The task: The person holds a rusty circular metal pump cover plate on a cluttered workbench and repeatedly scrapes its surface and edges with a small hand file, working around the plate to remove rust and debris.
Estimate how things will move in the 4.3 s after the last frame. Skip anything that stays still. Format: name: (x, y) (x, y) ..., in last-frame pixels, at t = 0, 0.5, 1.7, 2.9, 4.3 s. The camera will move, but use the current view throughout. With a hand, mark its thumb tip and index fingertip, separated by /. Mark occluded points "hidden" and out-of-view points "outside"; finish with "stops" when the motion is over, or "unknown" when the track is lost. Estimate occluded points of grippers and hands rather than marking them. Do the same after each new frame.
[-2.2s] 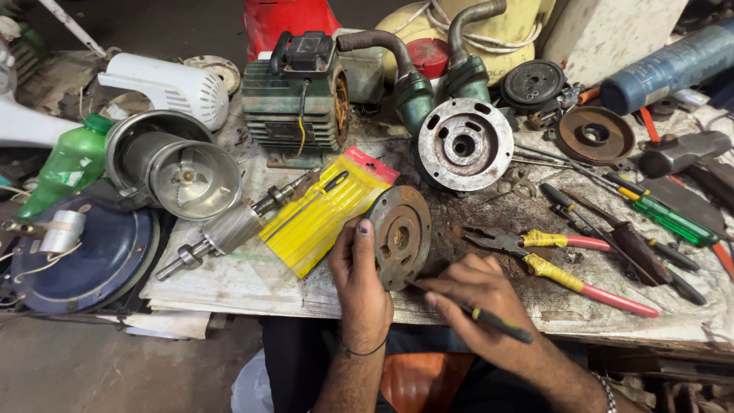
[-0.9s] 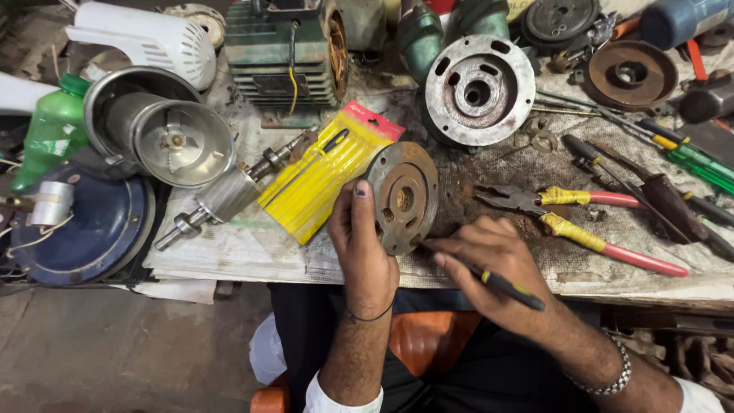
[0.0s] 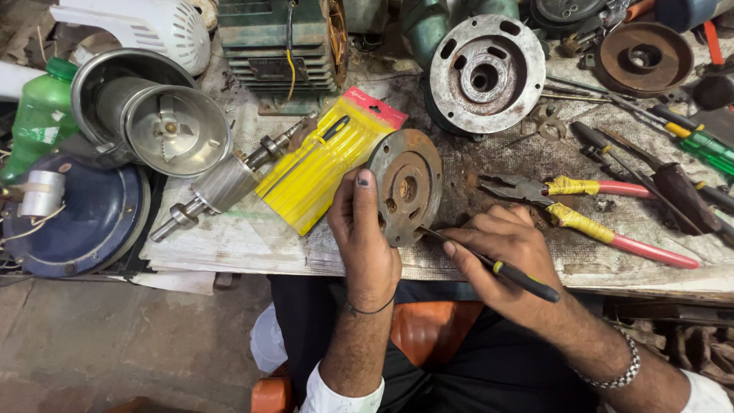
rusty circular pump cover plate: (406, 188) (409, 189) (421, 192) (416, 193) (435, 187)
small file with black-yellow handle: (495, 266) (502, 288) (499, 289) (502, 289) (503, 294)
left hand: (363, 178)/(382, 177) (366, 179)/(382, 174) (391, 184)/(397, 169) (367, 186)/(379, 176) (420, 144)/(415, 163)
right hand: (449, 253)/(446, 236) (454, 274)/(443, 248) (464, 276)/(444, 251) (465, 271)/(447, 250) (477, 279)/(457, 257)

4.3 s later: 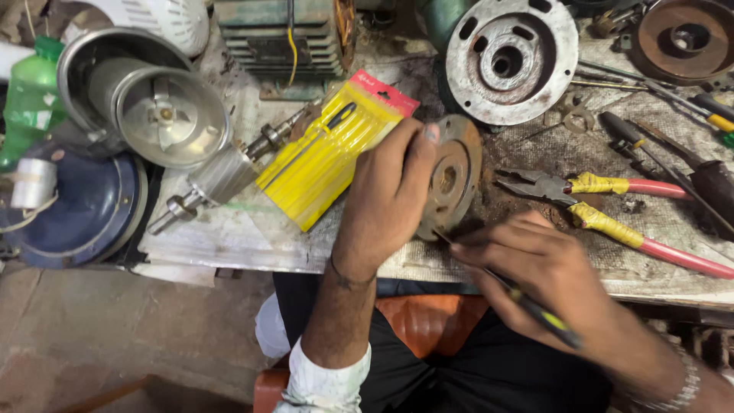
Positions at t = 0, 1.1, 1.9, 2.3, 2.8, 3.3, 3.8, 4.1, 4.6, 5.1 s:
rusty circular pump cover plate: (445, 179) (450, 182) (431, 175) (443, 179) (443, 183) (445, 183) stops
small file with black-yellow handle: (513, 293) (532, 303) (531, 299) (507, 298) (504, 292) (502, 294) (501, 293) (509, 297) (507, 291) (503, 304)
left hand: (431, 133)/(425, 153) (427, 147)/(437, 135) (401, 135)/(399, 127) (417, 140)/(416, 128) (413, 146)/(414, 129) (415, 150)/(414, 132) (426, 151)/(423, 132) stops
right hand: (486, 275)/(466, 253) (498, 286)/(474, 265) (499, 291)/(481, 268) (485, 291)/(464, 267) (459, 278)/(462, 265) (457, 278)/(459, 265) (465, 275)/(460, 259) (465, 276)/(466, 263) (475, 278)/(468, 257) (465, 281)/(469, 267)

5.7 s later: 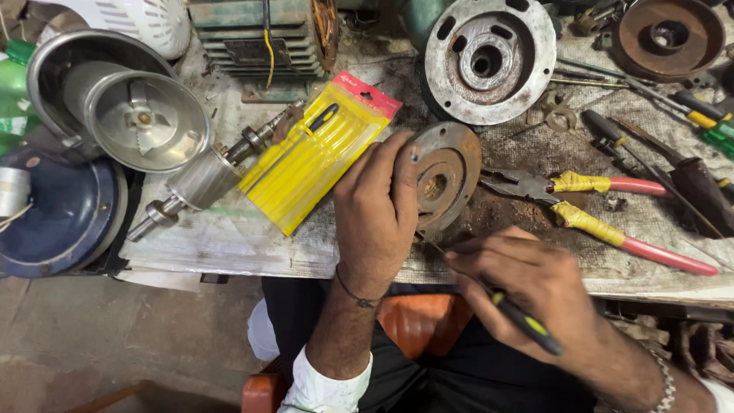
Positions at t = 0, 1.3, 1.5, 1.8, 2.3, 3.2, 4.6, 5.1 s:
small file with black-yellow handle: (497, 297) (484, 311) (481, 317) (496, 290) (487, 304) (480, 318) (483, 304) (482, 315)
right hand: (468, 283)/(458, 264) (457, 292)/(446, 265) (457, 292)/(442, 268) (466, 278)/(460, 262) (467, 288)/(454, 266) (458, 285)/(442, 263) (466, 286)/(449, 261) (457, 282)/(456, 273)

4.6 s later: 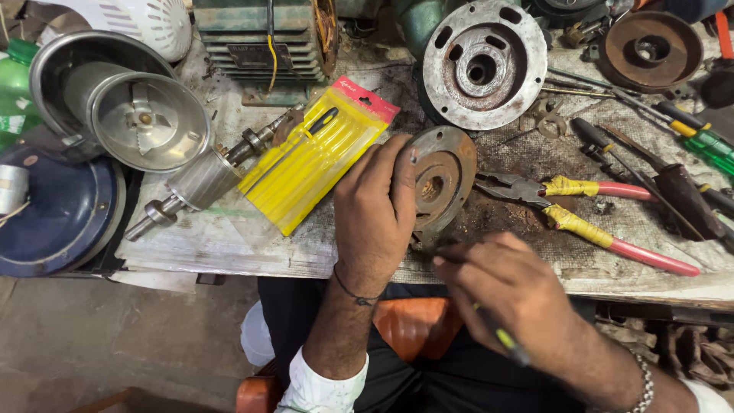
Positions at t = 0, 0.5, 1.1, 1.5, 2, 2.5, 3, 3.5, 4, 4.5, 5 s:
small file with black-yellow handle: (476, 305) (476, 317) (488, 299) (488, 297) (490, 301) (477, 304) (472, 305) (474, 308) (480, 309) (499, 309) (495, 318)
right hand: (459, 288)/(443, 263) (451, 285)/(450, 275) (458, 285)/(449, 264) (457, 284)/(441, 265) (454, 285)/(446, 266) (458, 287)/(447, 270) (456, 283)/(445, 263) (459, 288)/(446, 269) (460, 292)/(446, 269) (468, 291)/(454, 276) (462, 297)/(455, 278)

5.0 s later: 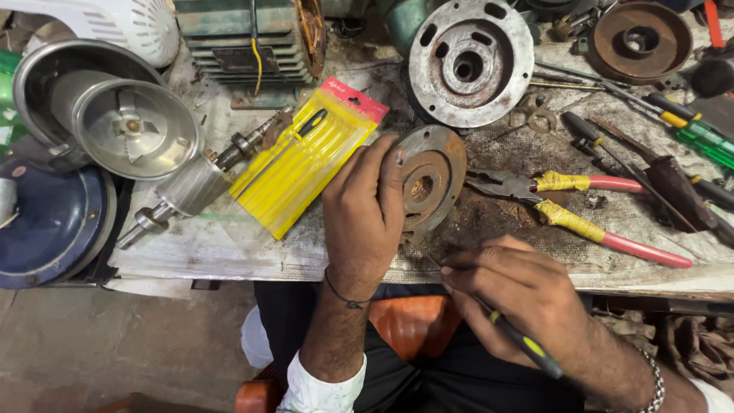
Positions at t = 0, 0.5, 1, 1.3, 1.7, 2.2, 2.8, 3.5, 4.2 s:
rusty circular pump cover plate: (421, 185) (425, 186) (425, 186) (423, 187) (417, 201) (419, 191) (410, 185) (420, 188) (418, 187)
small file with black-yellow handle: (493, 315) (491, 301) (489, 295) (476, 298) (465, 314) (489, 293) (490, 307) (518, 277) (493, 303)
left hand: (395, 155)/(391, 137) (397, 157)/(394, 138) (398, 156)/(395, 138) (399, 155)/(397, 143) (402, 166)/(396, 164) (399, 157)/(394, 158) (386, 151)/(384, 155) stops
right hand: (460, 294)/(452, 277) (448, 280)/(445, 265) (456, 278)/(451, 267) (447, 279)/(443, 266) (442, 287)/(431, 270) (460, 279)/(450, 264) (468, 285)/(458, 269) (471, 267)/(466, 254) (467, 282)/(468, 275)

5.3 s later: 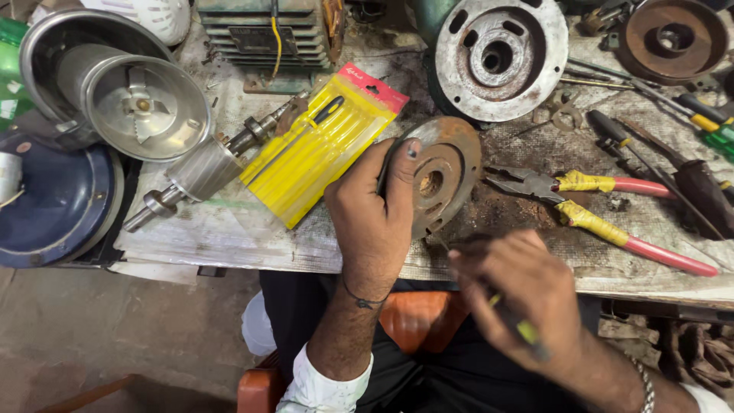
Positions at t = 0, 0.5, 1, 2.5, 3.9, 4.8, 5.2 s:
small file with black-yellow handle: (494, 298) (505, 299) (514, 283) (487, 280) (491, 268) stops
right hand: (474, 276)/(463, 254) (478, 280)/(470, 265) (481, 265)/(474, 261) (462, 268)/(457, 250) (466, 267)/(458, 244) (462, 262)/(458, 249) (463, 260)/(466, 259)

